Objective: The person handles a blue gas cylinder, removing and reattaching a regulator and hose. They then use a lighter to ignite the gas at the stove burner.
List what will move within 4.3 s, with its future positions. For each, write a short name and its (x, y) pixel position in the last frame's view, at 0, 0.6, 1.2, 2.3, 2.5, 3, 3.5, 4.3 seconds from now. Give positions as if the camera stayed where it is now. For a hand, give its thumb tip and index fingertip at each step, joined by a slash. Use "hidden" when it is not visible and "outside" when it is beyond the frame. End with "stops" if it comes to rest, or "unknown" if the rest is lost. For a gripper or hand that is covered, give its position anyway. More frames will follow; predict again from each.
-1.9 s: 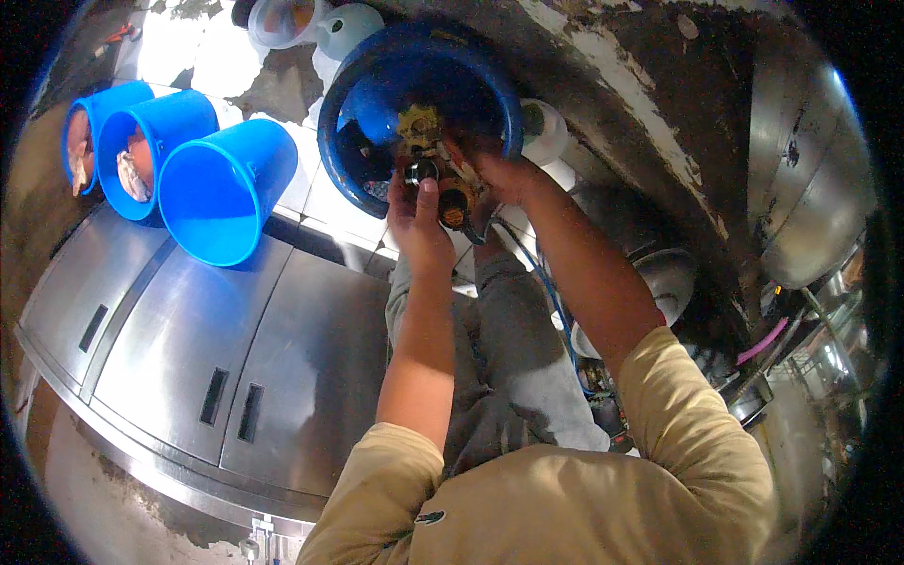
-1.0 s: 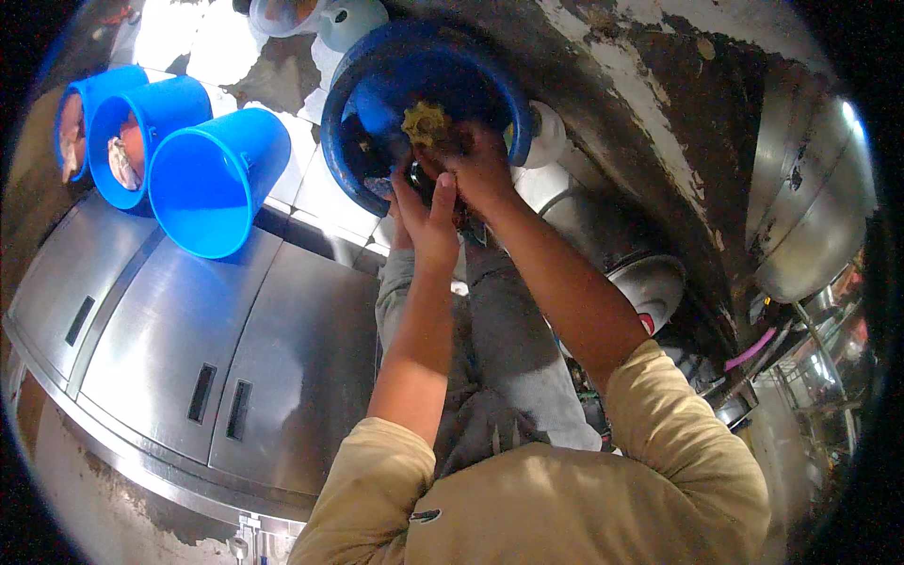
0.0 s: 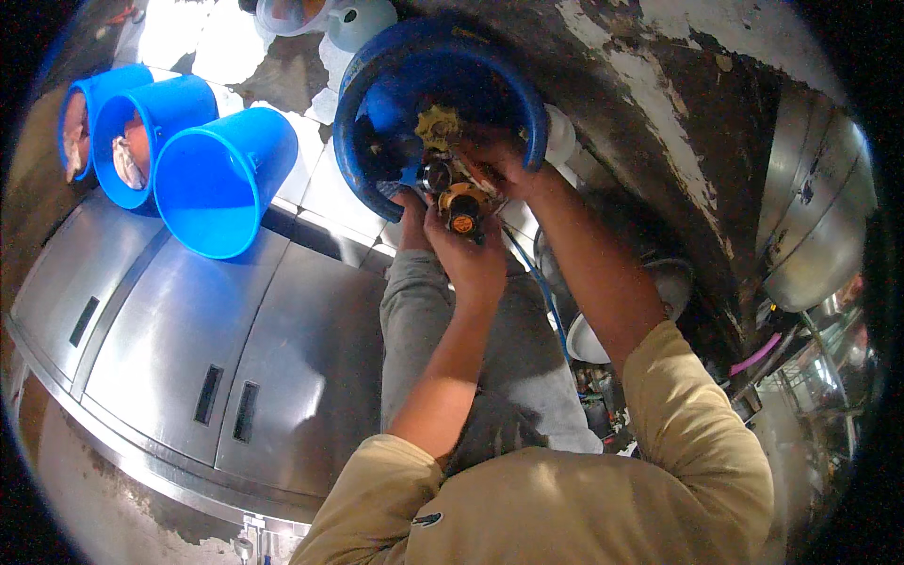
brass gas regulator with gauge and hose: (456, 199) (456, 197) (456, 196) (456, 198) (469, 191) (458, 195) (453, 172) hidden
stained red-patterned cloth potholder: (477, 169) (481, 170) (479, 169) (474, 173) (501, 167) (477, 171) (484, 170) hidden
left hand: (493, 217)/(442, 202) (480, 220)/(446, 194) (483, 211)/(448, 197) (482, 216)/(441, 193) (441, 208)/(427, 187) (421, 183)/(400, 169) (462, 156)/(424, 151) (480, 157)/(436, 140)
right hand: (460, 148)/(449, 141) (466, 146)/(447, 147) (458, 157)/(443, 143) (451, 149)/(442, 136) (491, 138)/(467, 143) (475, 140)/(461, 136) (473, 125)/(447, 136) (505, 126)/(481, 133)

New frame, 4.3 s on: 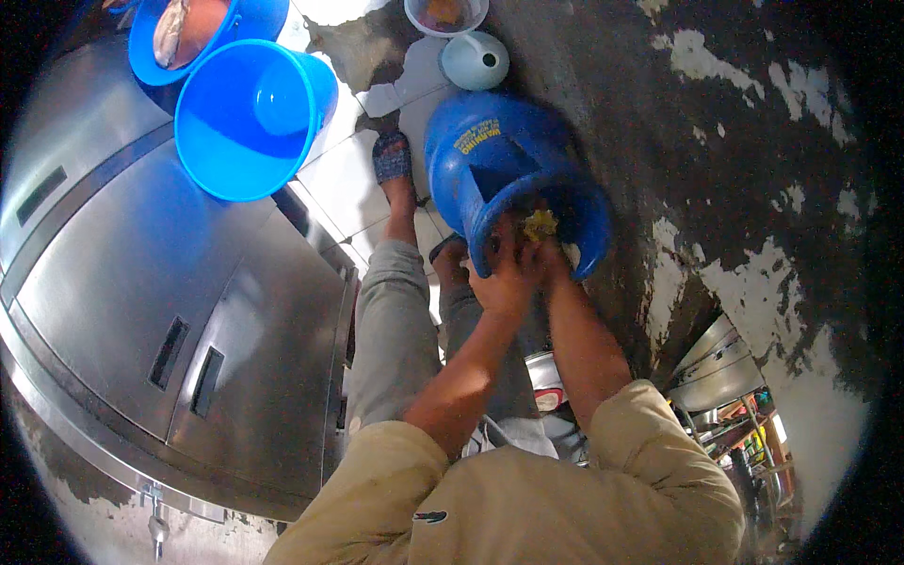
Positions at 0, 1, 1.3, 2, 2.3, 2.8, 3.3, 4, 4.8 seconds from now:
left hand: (531, 246)/(508, 217) (494, 266)/(495, 253) (504, 267)/(484, 245) (491, 228)/(484, 213) (530, 243)/(495, 220) (517, 236)/(499, 220) (523, 242)/(507, 221) (521, 241)/(515, 226) (521, 228)/(502, 219)
right hand: (539, 220)/(519, 215) (530, 229)/(517, 222) (518, 223)/(512, 209) (526, 226)/(512, 215) (530, 219)/(513, 207) (521, 209)/(504, 206) (536, 212)/(514, 207) (547, 221)/(538, 214) (546, 220)/(535, 213)

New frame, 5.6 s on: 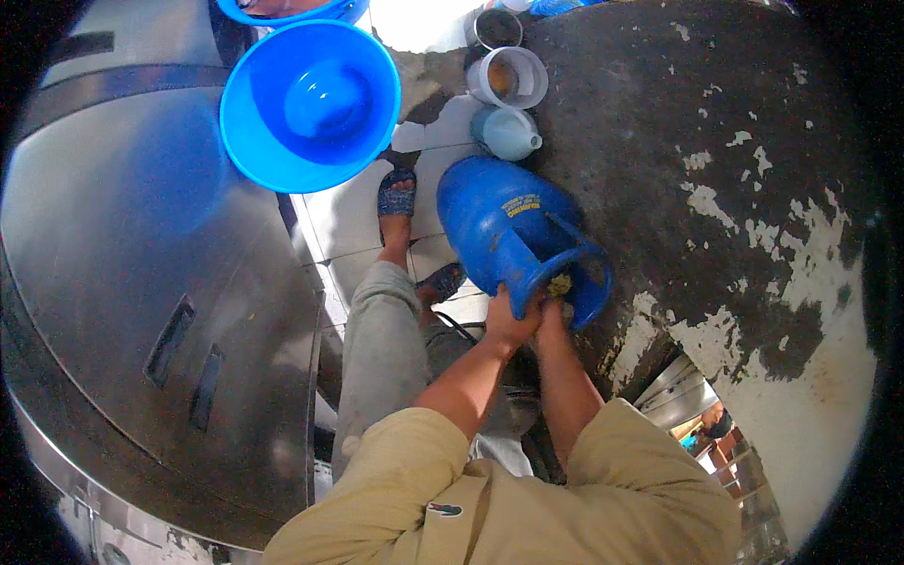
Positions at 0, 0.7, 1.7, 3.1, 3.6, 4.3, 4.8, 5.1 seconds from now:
stained red-patterned cloth potholder: hidden hidden hidden (567, 302) (557, 291) (533, 287) (517, 231) (536, 278)
left hand: (541, 298)/(536, 283) (532, 297)/(528, 281) (537, 292)/(529, 276) (533, 279)/(556, 260) (512, 262)/(532, 239) (504, 255)/(517, 229) (501, 206)/(508, 174) (501, 245)/(516, 227)
right hand: (548, 290)/(544, 283) (542, 287)/(527, 280) (537, 270)/(525, 263) (551, 358)/(564, 344) (504, 389)/(509, 378) (481, 388)/(482, 376) (465, 374)/(464, 365) (457, 381)/(456, 374)

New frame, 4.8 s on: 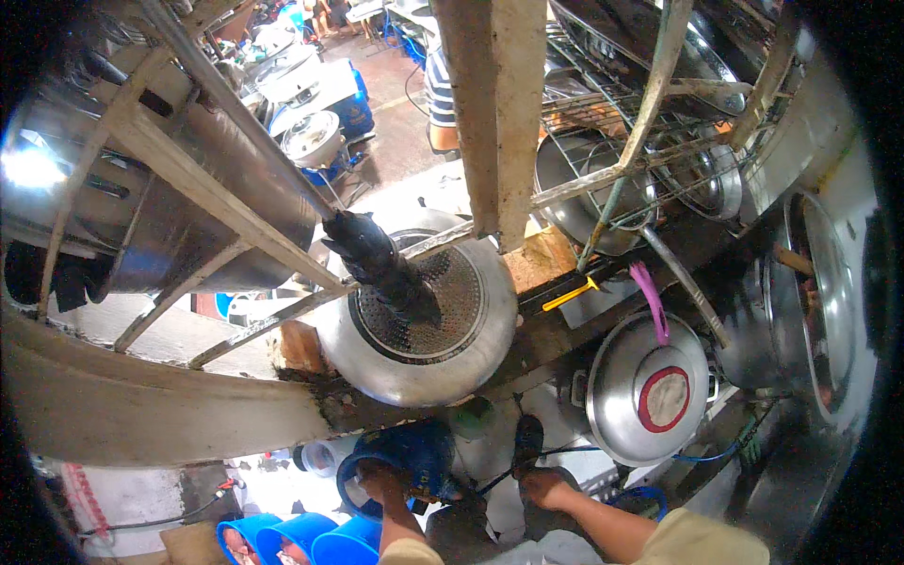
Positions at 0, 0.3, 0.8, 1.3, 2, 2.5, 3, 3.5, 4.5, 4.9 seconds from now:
stained red-patterned cloth potholder: (387, 477) (395, 483) (390, 490) (455, 542) (446, 535) (360, 506) (385, 476) (385, 480) hidden hidden
yellow lighter: hidden hidden hidden hidden hidden hidden (540, 250) (537, 322) (539, 510) (541, 513)
left hand: (394, 466)/(373, 464) (406, 479)/(393, 468) (441, 490)/(430, 480) (494, 540)/(499, 542) (484, 537)/(488, 536) (402, 520)/(385, 515) (399, 487)/(392, 470) (449, 519)/(441, 503) (510, 395)/(504, 395) (513, 395)/(510, 395)
right hand: (520, 496)/(524, 486) (531, 499)/(536, 491) (481, 484)/(485, 481) (433, 476)/(430, 469) (400, 484)/(392, 475) (481, 483)/(471, 469) (546, 423)/(547, 414) (530, 329)/(531, 325) (528, 523)/(526, 521) (534, 528)/(529, 530)

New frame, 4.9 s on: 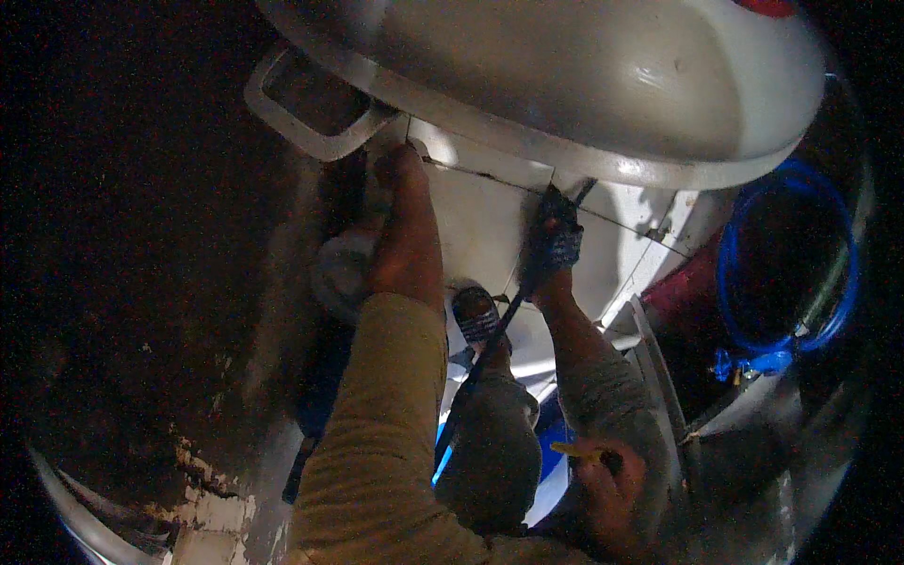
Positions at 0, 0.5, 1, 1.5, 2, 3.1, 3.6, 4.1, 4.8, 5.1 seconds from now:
yellow lighter: (572, 449) (585, 470) (740, 518) (769, 529) (562, 551) hidden hidden hidden hidden hidden
thin wooden stick: (408, 129) (500, 431) (656, 428) (827, 378) hidden hidden hidden outside hidden hidden
left hand: (412, 154)/(409, 158) (424, 361)/(425, 368) unknown
right hand: (582, 466)/(582, 454) (568, 432)/(580, 415) (711, 475)/(708, 464) (734, 473)/(746, 466) (554, 525)/(568, 513) unknown

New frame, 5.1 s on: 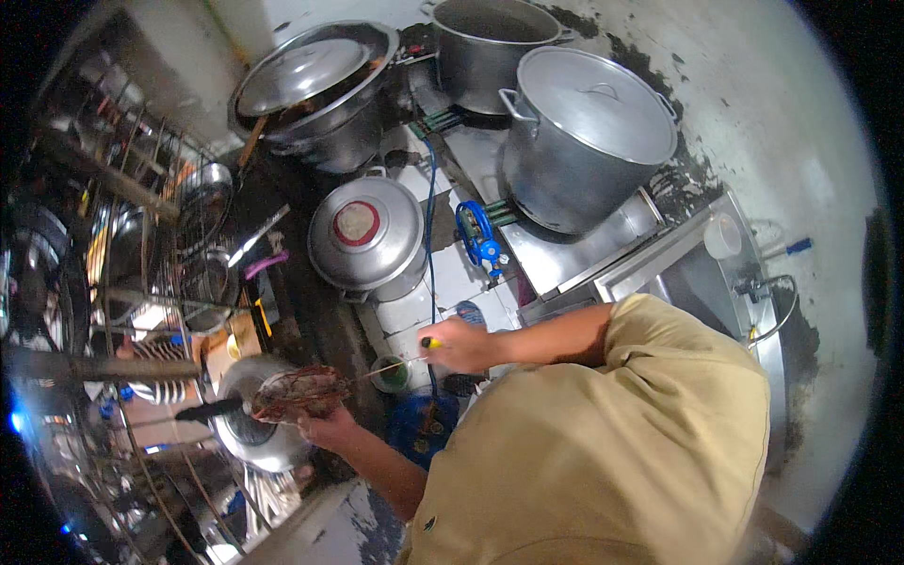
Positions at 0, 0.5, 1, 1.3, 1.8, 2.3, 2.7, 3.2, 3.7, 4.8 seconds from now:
stained red-patterned cloth potholder: (299, 394) (485, 76) (602, 98) (602, 98) (602, 98) (602, 98) (602, 98) hidden hidden hidden
yellow lighter: (431, 343) (524, 281) (531, 240) (447, 230) (429, 251) (414, 268) (400, 242) (407, 148) (406, 133) (403, 131)
thin wooden stick: (383, 369) (475, 272) (493, 228) (433, 184) (397, 220) (402, 200) (406, 186) (428, 134) (429, 135) (419, 132)
left hand: (297, 403)/(288, 389) (519, 72)/(511, 48) (482, 214)/(480, 212) (439, 239)/(440, 226) (432, 251)/(424, 244) (422, 269)/(409, 264) (404, 246)/(402, 242) (409, 147)/(413, 148) (402, 124)/(412, 131) (400, 128)/(403, 134)
right hand: (422, 360)/(427, 353) (515, 285)/(518, 285) (520, 229)/(515, 236) (446, 220)/(443, 222) (410, 233)/(409, 236) (405, 227)/(404, 230) (427, 197)/(422, 190) (441, 152)/(438, 149) (440, 144)/(438, 142) (435, 145)/(434, 143)

